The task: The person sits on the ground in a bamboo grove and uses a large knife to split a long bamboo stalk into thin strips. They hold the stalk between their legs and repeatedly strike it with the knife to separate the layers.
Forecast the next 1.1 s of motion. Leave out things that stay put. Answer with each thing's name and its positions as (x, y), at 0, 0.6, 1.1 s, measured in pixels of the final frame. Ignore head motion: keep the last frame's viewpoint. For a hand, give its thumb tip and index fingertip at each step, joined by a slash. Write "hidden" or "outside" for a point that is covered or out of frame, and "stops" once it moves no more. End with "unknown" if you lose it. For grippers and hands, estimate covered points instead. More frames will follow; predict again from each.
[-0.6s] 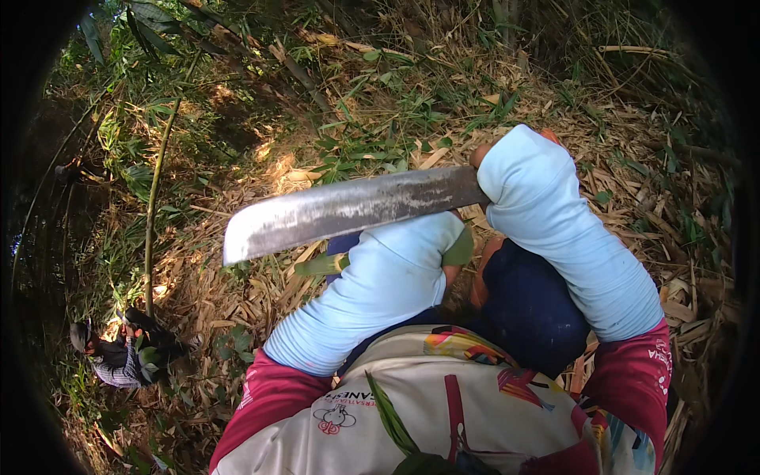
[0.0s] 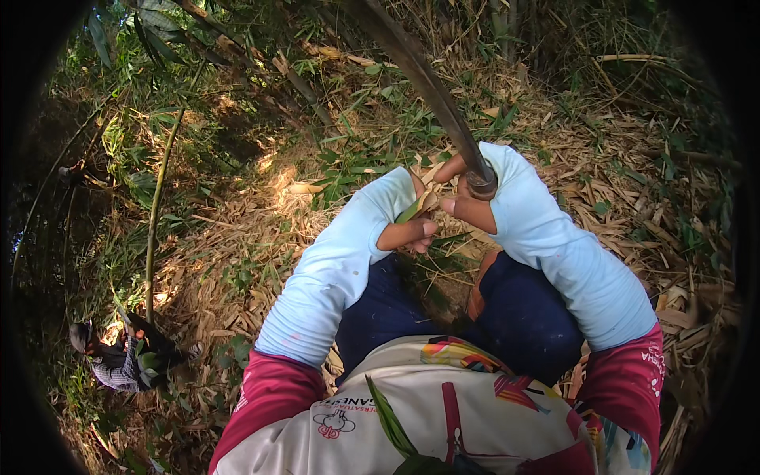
large steel machete: (427, 83) (407, 78) (338, 228)
small green bamboo shoot: (418, 208) (417, 194) (409, 233)
left hand: (438, 226)/(427, 205) (426, 196)/(422, 203) (400, 222)/(397, 226)
right hand: (446, 206)/(446, 187) (447, 189)/(456, 182) (458, 213)/(449, 198)

